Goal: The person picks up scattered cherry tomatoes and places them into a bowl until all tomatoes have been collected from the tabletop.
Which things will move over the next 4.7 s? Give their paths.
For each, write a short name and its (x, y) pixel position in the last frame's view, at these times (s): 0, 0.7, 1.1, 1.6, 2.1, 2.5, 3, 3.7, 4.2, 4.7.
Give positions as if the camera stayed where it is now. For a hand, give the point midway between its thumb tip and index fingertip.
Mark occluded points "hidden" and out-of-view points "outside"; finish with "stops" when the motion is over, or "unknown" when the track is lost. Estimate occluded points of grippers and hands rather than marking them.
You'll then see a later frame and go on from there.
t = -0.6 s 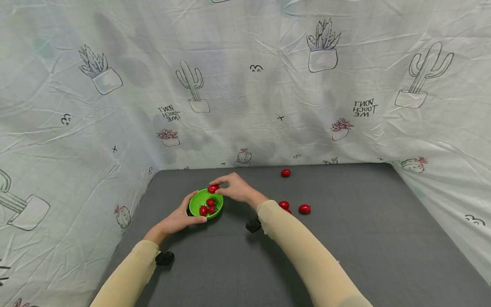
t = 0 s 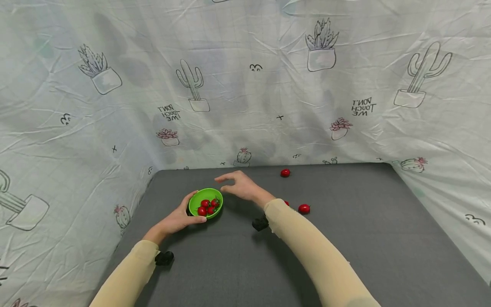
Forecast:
right hand: (215, 185) (252, 176) (271, 177) (293, 188) (301, 202) (303, 209) stops

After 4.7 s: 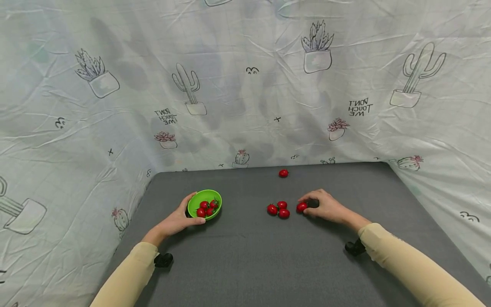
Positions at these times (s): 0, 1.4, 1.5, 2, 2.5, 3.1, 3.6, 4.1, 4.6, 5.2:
red cherry tomato: (302, 207) (254, 182) (250, 182) (232, 179) (221, 178) (215, 183) (210, 184) (208, 196) stops
right hand: (300, 208) (251, 183) (247, 183) (228, 180) (217, 180) (211, 184) (206, 185) (207, 185) (223, 180) (254, 177)

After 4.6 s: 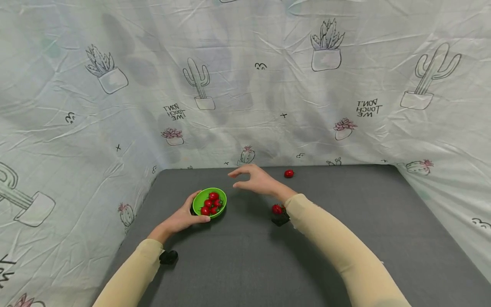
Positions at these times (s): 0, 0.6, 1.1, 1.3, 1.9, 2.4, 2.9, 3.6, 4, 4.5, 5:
red cherry tomato: (288, 173) (288, 173) (288, 173) (288, 173) (288, 173) (288, 173) (289, 179) (291, 181) (285, 176) (270, 174) (251, 175)
right hand: (228, 181) (260, 178) (278, 168) (281, 167) (289, 169) (286, 173) (287, 179) (288, 181) (283, 176) (267, 174) (248, 176)

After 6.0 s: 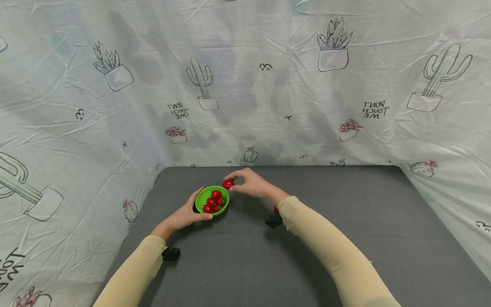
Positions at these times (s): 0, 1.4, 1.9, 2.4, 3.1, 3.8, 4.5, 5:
red cherry tomato: (228, 183) (211, 202) stops
right hand: (223, 185) (211, 191) (219, 188) (240, 182) (267, 182) (282, 186) (288, 201) (289, 205)

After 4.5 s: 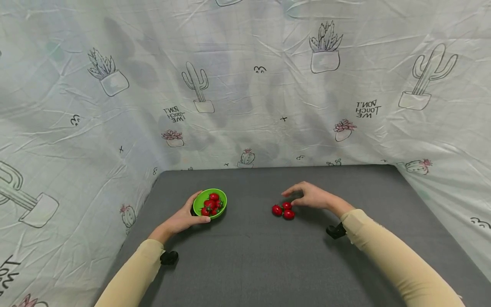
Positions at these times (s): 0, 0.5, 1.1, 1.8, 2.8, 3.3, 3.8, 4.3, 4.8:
red cherry tomato: (286, 206) (286, 206) (286, 205) (290, 200) (281, 189) (259, 182) (238, 181) (225, 183) (214, 187)
right hand: (285, 201) (286, 205) (284, 208) (288, 202) (278, 191) (255, 184) (234, 183) (220, 185) (210, 189)

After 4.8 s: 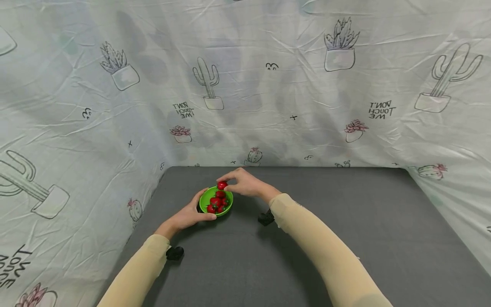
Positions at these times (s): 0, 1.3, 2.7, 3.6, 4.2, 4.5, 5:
red cherry tomato: (222, 185) (226, 195) stops
right hand: (218, 186) (226, 184) (279, 185) (294, 203) (294, 212) stops

